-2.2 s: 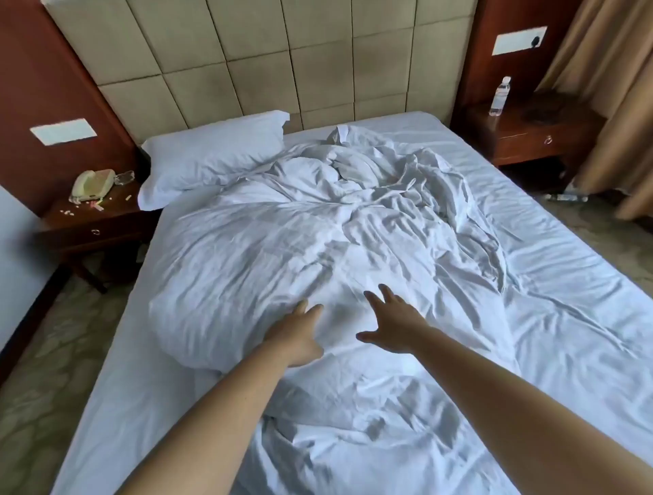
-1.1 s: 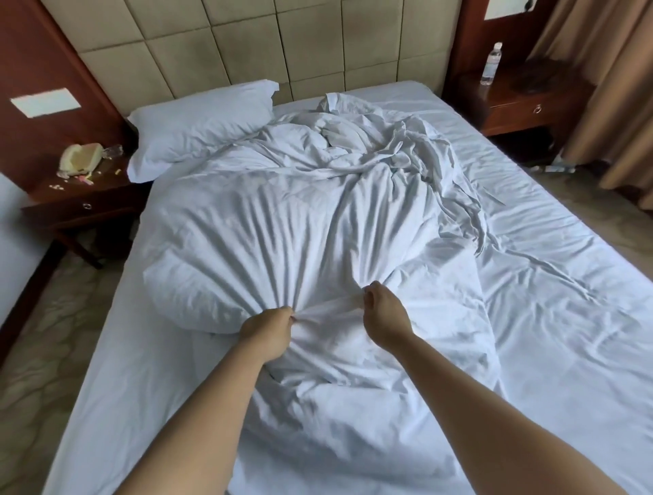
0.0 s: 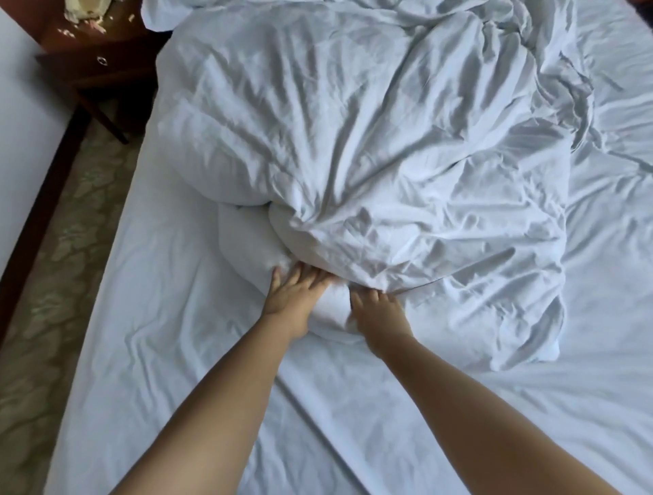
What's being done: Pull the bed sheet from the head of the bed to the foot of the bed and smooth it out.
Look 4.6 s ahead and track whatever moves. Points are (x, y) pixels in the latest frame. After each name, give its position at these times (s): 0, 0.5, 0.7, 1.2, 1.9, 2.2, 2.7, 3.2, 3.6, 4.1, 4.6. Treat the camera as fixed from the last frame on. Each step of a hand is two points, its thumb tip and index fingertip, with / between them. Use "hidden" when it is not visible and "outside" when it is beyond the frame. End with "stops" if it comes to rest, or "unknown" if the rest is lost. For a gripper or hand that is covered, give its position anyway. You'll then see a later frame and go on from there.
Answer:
white duvet: (372, 153) (370, 180) (362, 214) (387, 494) (474, 477) (460, 411) (425, 380) (422, 366) (421, 349) (470, 314) (615, 289)
left hand: (299, 313)/(330, 261) (310, 375)/(314, 371) (321, 451)/(326, 427) outside outside outside outside outside unknown
right hand: (379, 353)/(368, 307) (388, 436)/(388, 423) (406, 477)/(428, 493) outside unknown

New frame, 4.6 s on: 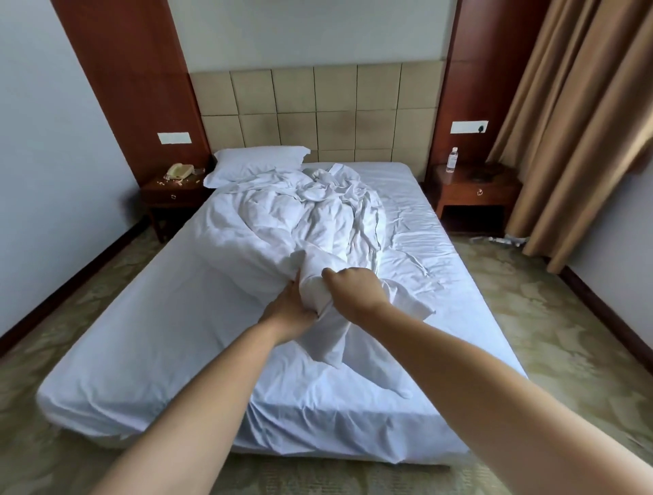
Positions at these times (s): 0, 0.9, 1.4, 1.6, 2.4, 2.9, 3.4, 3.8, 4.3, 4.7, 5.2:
white duvet: (301, 240) (341, 239) (336, 274) (336, 274) (336, 274) (340, 269) (332, 253) (357, 217) (362, 232) (358, 225) (338, 220)
left hand: (315, 311)/(307, 277) (458, 296)/(453, 295) (409, 340)/(421, 329) (390, 319)/(403, 309) (276, 303)/(285, 297) (261, 352)/(265, 332) (303, 314)/(293, 295) (356, 232)/(362, 205) (383, 265)/(387, 243) (381, 256)/(380, 246) (322, 249)/(323, 244)
right hand: (339, 281)/(332, 271) (492, 262)/(485, 264) (462, 374)/(460, 342) (435, 343)/(437, 314) (295, 323)/(300, 303) (299, 358)/(290, 325) (312, 285)/(311, 285) (414, 190)/(405, 189) (436, 232)/(429, 232) (410, 238)/(399, 234) (343, 260)/(335, 238)

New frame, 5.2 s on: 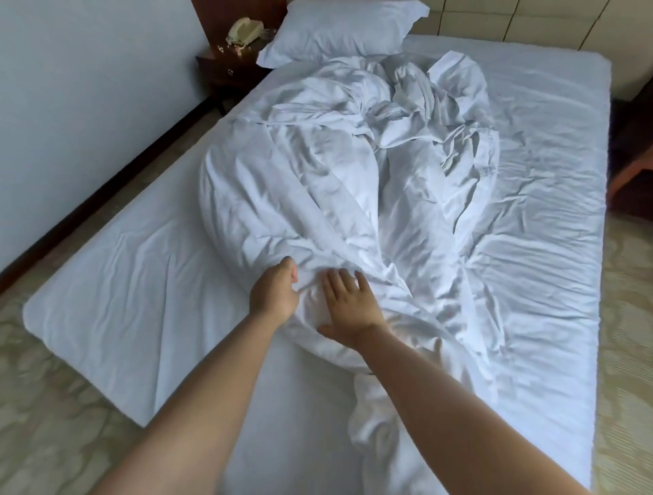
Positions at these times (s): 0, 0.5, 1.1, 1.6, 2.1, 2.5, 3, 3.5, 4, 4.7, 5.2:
white duvet: (362, 214) (354, 188) (396, 199) (388, 206) (376, 207) (369, 226) (370, 254) (362, 269) (326, 241) (331, 236) (313, 252)
left hand: (288, 288)/(293, 278) (256, 264)/(259, 247) (388, 261)/(403, 224) (374, 265)/(389, 238) (320, 269)/(333, 255) (299, 314)/(297, 268) (221, 370)/(238, 354) (179, 443)/(211, 431) (261, 403)/(264, 326) (225, 317)/(221, 318) (177, 344)/(204, 337)
right hand: (318, 319)/(325, 267) (319, 223)/(314, 227) (488, 283)/(498, 280) (402, 281)/(394, 271) (373, 299)/(375, 285) (319, 308)/(320, 319) (338, 372)/(313, 351) (349, 371)/(322, 343) (304, 308)/(306, 284) (264, 306)/(262, 273) (204, 350)/(231, 345)

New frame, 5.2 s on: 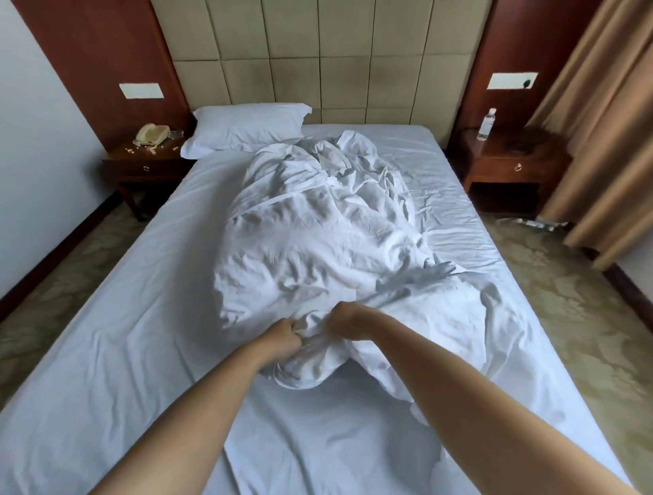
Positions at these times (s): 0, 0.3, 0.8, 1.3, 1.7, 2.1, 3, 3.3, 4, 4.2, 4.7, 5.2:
white duvet: (347, 255) (291, 315) (220, 482) outside outside (27, 409) (296, 249) (291, 252) (256, 260) (250, 261) (220, 242) (279, 246)
left hand: (296, 340)/(305, 334) (212, 411)/(217, 412) outside outside outside outside/(4, 431) (236, 236)/(240, 241) (234, 252)/(227, 253) (192, 344)/(179, 302) (170, 316)/(163, 287) (79, 184)/(89, 189) (176, 269)/(172, 280)
right hand: (332, 322)/(338, 321) (249, 401)/(263, 391) outside outside outside outside/(88, 483) (261, 262)/(263, 235) (233, 335)/(208, 312) (167, 301)/(170, 293) (157, 289)/(163, 275) (146, 180)/(168, 172) (219, 223)/(228, 230)

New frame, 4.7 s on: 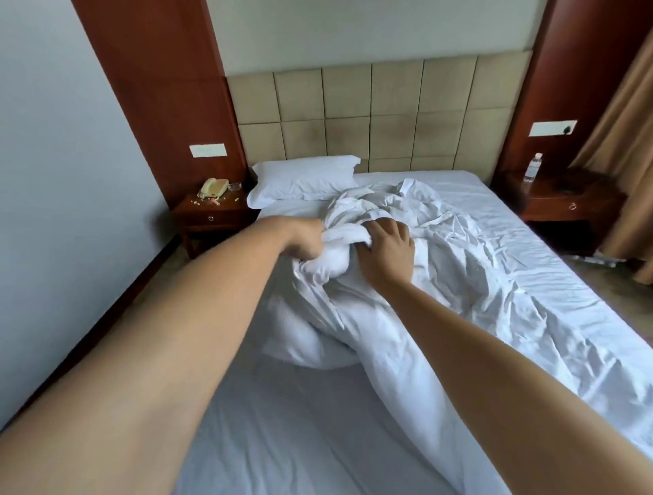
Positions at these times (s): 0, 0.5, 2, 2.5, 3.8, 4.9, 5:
white duvet: (439, 296) (431, 295) (385, 279) (366, 298) (347, 389) outside outside
left hand: (309, 245)/(312, 249) (328, 319)/(317, 329) (271, 312)/(273, 299) (231, 266)/(244, 249) (175, 439)/(190, 394) outside outside
right hand: (357, 240)/(362, 231) (376, 274)/(376, 280) (309, 270)/(314, 264) (256, 281)/(270, 254) (271, 399)/(277, 394) outside outside

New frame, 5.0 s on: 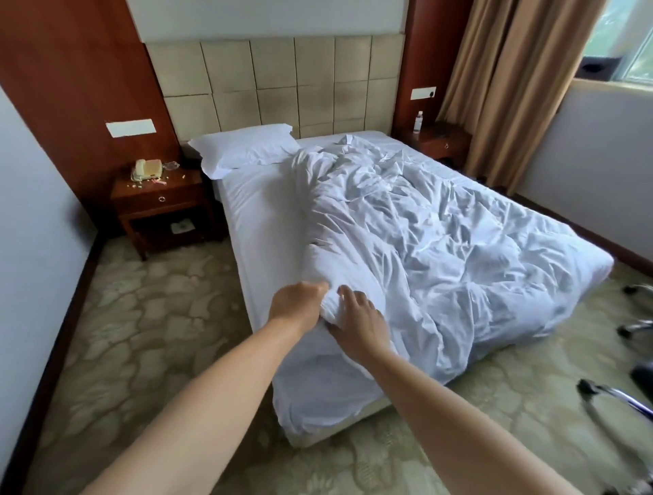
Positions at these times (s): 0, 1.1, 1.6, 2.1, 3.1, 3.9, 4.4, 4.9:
white duvet: (428, 235) (398, 251) (384, 256) (410, 254) (410, 254) (414, 281) (420, 245) (428, 255)
left hand: (314, 294)/(317, 295) (251, 210)/(256, 216) (277, 364)/(279, 370) (262, 322)/(276, 325) (250, 247)/(270, 245) (279, 267)/(301, 260) (326, 240)/(351, 217) (363, 239)/(385, 221)
right hand: (329, 322)/(339, 292) (370, 279)/(369, 270) (340, 379)/(335, 353) (317, 347)/(313, 339) (275, 269)/(281, 267) (309, 289)/(319, 263) (374, 238)/(373, 238) (410, 246)/(407, 246)

